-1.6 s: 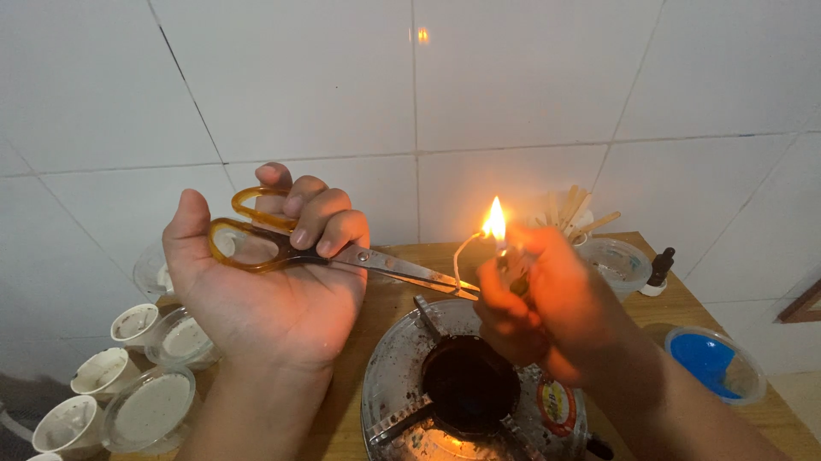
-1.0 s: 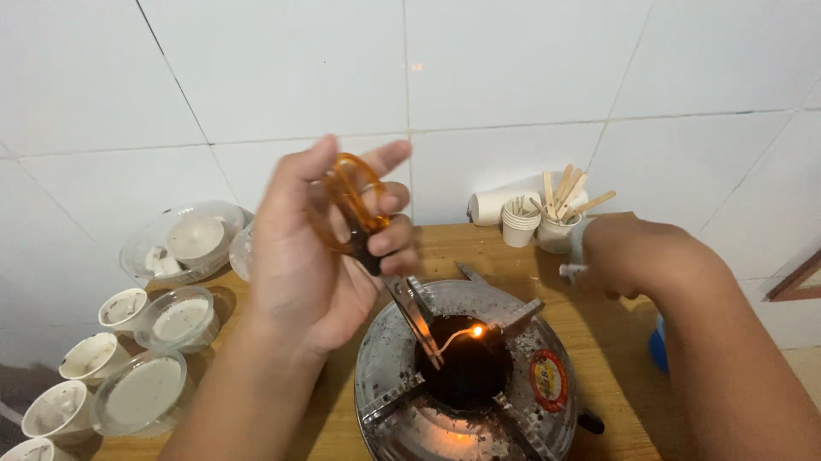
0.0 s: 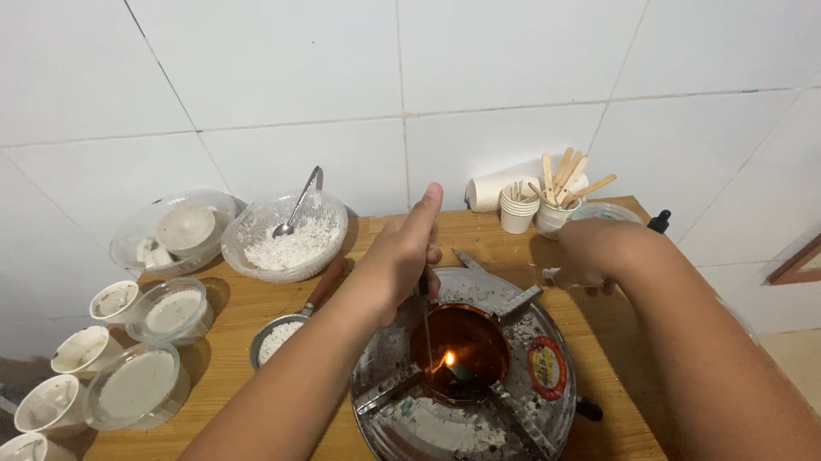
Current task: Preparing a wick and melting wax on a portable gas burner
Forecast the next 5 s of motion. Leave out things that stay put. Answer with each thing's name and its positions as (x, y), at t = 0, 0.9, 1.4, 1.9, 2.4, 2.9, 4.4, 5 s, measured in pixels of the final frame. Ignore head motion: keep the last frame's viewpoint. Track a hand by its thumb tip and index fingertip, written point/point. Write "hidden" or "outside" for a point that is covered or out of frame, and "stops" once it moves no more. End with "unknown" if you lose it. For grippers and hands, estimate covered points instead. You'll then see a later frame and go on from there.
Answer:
orange-handled scissors: (425, 297) (429, 307) (433, 307) (377, 238) (282, 277) (250, 309) hidden (604, 250)
short piece of wick: (440, 366) (442, 372) (443, 372) (443, 304) (488, 251) (512, 269) (575, 65) (541, 192)
white and green lighter: (561, 277) (558, 277) (558, 277) (570, 290) (561, 310) stops
left hand: (432, 184)/(428, 245) (443, 191)/(455, 242) (449, 195)/(459, 243) (300, 113)/(373, 152) outside/(95, 160) unknown
right hand: (562, 284)/(581, 281) (552, 284)/(584, 288) (545, 283)/(580, 287) (560, 297)/(570, 278) (504, 260)/(543, 272) (564, 271)/(569, 261) (488, 361)/(457, 278) (595, 282)/(592, 258)

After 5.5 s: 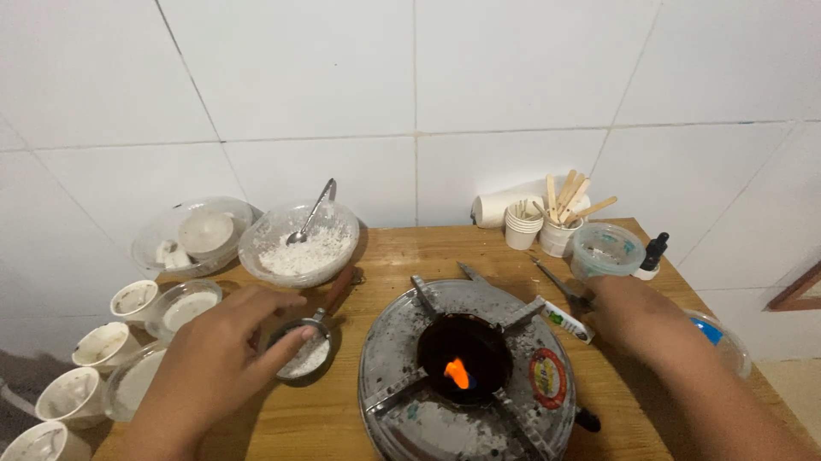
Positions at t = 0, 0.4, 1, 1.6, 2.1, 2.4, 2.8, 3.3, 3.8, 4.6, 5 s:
round metal portable burner: (466, 375) (466, 375) (466, 379) (456, 351) (454, 347) stops
small pot with wooden handle: (303, 350) (303, 350) (305, 364) (315, 387) (318, 388) (323, 395) (322, 396) (321, 398) (322, 397) (325, 410) (325, 410)
left hand: (307, 335)/(305, 307) (326, 370)/(309, 295) (319, 418)/(309, 305) (313, 460)/(328, 306) (283, 371)/(316, 332) (291, 374)/(315, 354) (286, 374)/(314, 355) (281, 377)/(312, 356) (282, 374)/(311, 364) (368, 383)/(354, 351) (382, 382)/(368, 382)
right hand: (583, 320)/(585, 312) (592, 292)/(615, 315) outside/(591, 417) (553, 391)/(567, 352) (552, 354)/(570, 362) (553, 350)/(572, 367) (554, 348)/(563, 355) (554, 372)/(544, 319) (519, 373)/(547, 334) (556, 345)/(572, 356) (552, 355)/(566, 364)

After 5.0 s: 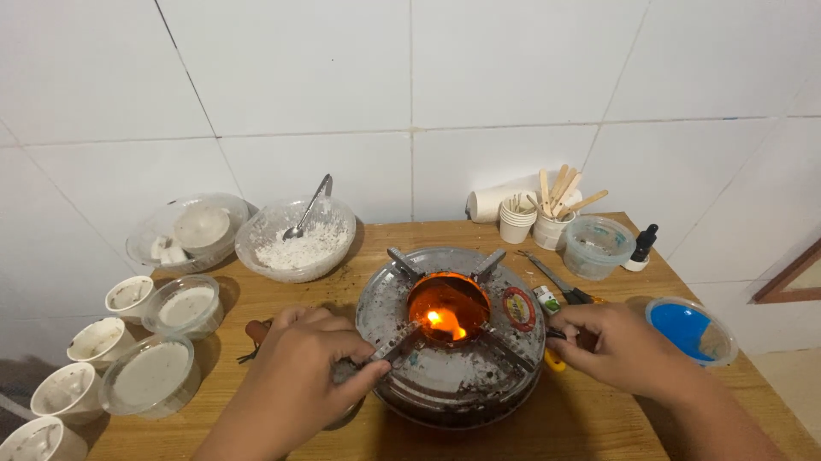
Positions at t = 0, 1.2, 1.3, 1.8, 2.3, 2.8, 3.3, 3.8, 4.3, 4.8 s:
small pot with wooden handle: (344, 391) (344, 391) (344, 391) (324, 391) (324, 399) (350, 359) (441, 282) (447, 288) (441, 290) (438, 290)
left hand: (385, 369)/(371, 371) (332, 343)/(341, 317) (283, 335)/(305, 313) (278, 359)/(303, 348) (267, 382)/(262, 373) (256, 350)/(270, 334) (364, 302)/(366, 284) (385, 310)/(391, 302) (385, 324)/(382, 293) (384, 344)/(387, 311)
right hand: (550, 343)/(564, 352) (558, 339)/(547, 330) (563, 340)/(550, 332) (571, 337)/(562, 334) (564, 336)/(560, 335) (563, 338)/(565, 340) (559, 336)/(549, 334) (556, 336)/(547, 337) (562, 337)/(546, 333) (560, 337)/(552, 333)

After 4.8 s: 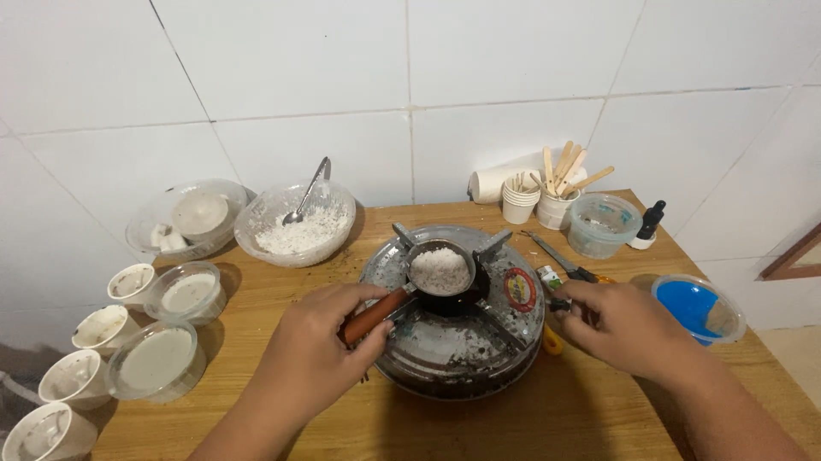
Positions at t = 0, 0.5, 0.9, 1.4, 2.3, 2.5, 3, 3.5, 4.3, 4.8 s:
yellow utility knife: (549, 338) (549, 338) (549, 338) (549, 338) (571, 321) stops
small metal spoon: (307, 192) (307, 192) (307, 192) (307, 192) (307, 192) (307, 192) (307, 192) (307, 192) (307, 167) (286, 134)
left hand: (385, 326)/(387, 294) (390, 337)/(379, 287) (383, 335)/(378, 301) (387, 333)/(379, 295) (385, 333)/(381, 290) (386, 334)/(380, 289) (289, 199)/(280, 205) (315, 191)/(322, 188) (314, 192)/(305, 210) (277, 168)/(298, 161)
right hand: (564, 316)/(556, 313) (602, 322)/(608, 324) (552, 339)/(592, 354) (584, 319)/(612, 315) (567, 340)/(614, 356) (567, 343)/(619, 350) (575, 241)/(605, 242) (489, 184)/(511, 209) (482, 206)/(514, 229) (488, 225)/(530, 236)

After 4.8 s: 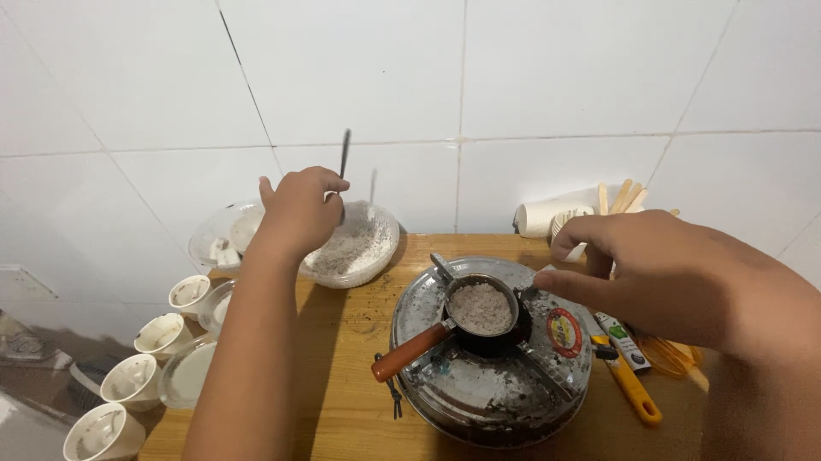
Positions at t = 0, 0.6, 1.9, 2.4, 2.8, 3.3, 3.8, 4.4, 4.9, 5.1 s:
small metal spoon: (343, 173) (542, 215) (484, 296) (475, 291) (486, 299) (503, 302) (503, 296) (500, 296) (501, 293) (497, 291)
left hand: (329, 197)/(349, 190) (468, 267)/(516, 237) (443, 354)/(435, 343) (442, 361)/(425, 346) (438, 361)/(423, 349) (444, 355)/(414, 357) (445, 354)/(410, 359) (440, 353)/(409, 357) stops
right hand: (540, 276)/(586, 291) (527, 224)/(504, 177) (467, 295)/(457, 298) (483, 299)/(472, 302) (499, 304)/(500, 303) (516, 307)/(519, 305) (519, 299)/(520, 293) stops

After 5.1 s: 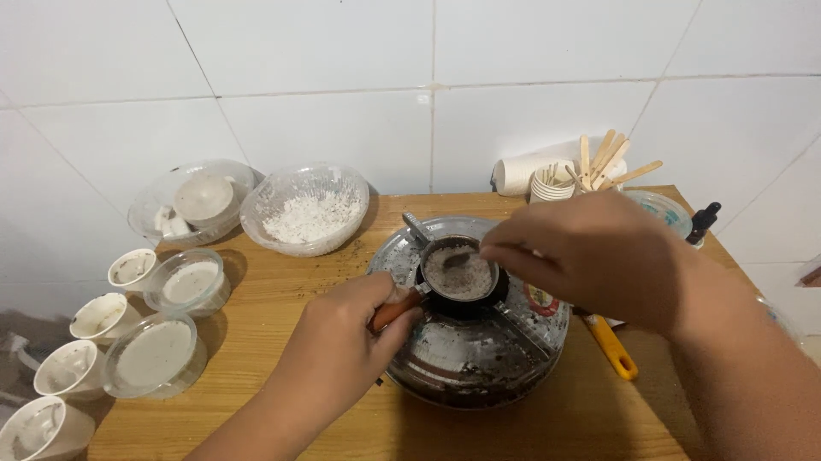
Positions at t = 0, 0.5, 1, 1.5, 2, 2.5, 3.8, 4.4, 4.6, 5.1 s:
small metal spoon: (475, 254) (477, 272) (477, 258) (479, 261) (473, 287) (476, 292) (473, 286) (475, 288) (477, 294) (480, 269)
left hand: (411, 315)/(376, 325) (413, 313)/(380, 324) (414, 313)/(380, 326) (416, 313)/(370, 329) (417, 313)/(374, 327) (417, 313)/(376, 330) (417, 313)/(378, 329) (416, 317)/(383, 330) (416, 319)/(398, 320) (414, 319)/(396, 320)
right hand: (494, 257)/(493, 255) (496, 266)/(495, 263) (500, 257)/(496, 252) (504, 255)/(499, 254) (500, 294)/(487, 296) (508, 305)/(489, 302) (511, 294)/(493, 297) (516, 289)/(499, 290) (520, 289)/(502, 299) (521, 282)/(505, 285)

